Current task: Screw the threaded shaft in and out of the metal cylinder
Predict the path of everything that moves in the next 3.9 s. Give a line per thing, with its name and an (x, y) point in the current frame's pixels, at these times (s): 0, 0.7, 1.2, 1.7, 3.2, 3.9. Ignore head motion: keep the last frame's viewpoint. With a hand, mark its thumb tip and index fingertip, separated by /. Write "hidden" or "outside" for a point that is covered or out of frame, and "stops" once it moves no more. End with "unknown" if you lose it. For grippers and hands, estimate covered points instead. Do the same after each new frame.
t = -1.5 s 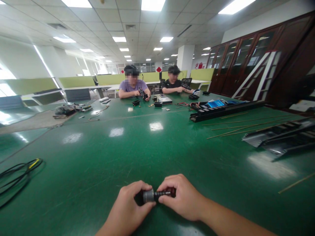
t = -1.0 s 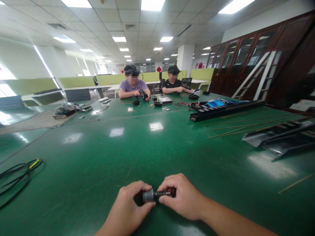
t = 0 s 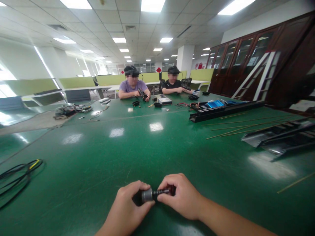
metal cylinder with threaded shaft: (152, 194) (150, 192) (149, 191) (148, 191) (147, 189) (146, 189)
left hand: (149, 201)/(150, 192) (148, 199)/(148, 189) (147, 197)/(147, 188) (147, 196)/(146, 187) stops
right hand: (159, 198)/(160, 197) (160, 196)/(160, 194) (159, 194)/(160, 192) (160, 193)/(160, 192) (161, 190)/(162, 189) (161, 189)/(163, 189)

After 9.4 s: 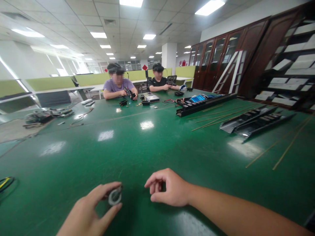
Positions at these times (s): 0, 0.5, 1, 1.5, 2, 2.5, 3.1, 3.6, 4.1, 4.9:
metal cylinder with threaded shaft: hidden (140, 188) (144, 191) (145, 190) (145, 191) (146, 190) (145, 191) stops
right hand: (151, 203)/(145, 189) (154, 198)/(147, 182) (151, 199)/(145, 186) (150, 195)/(147, 191) (150, 196)/(149, 191) (151, 197)/(150, 191) (152, 195)/(150, 191) (151, 196)/(151, 190) (150, 195)/(151, 191) (150, 193)/(151, 191)

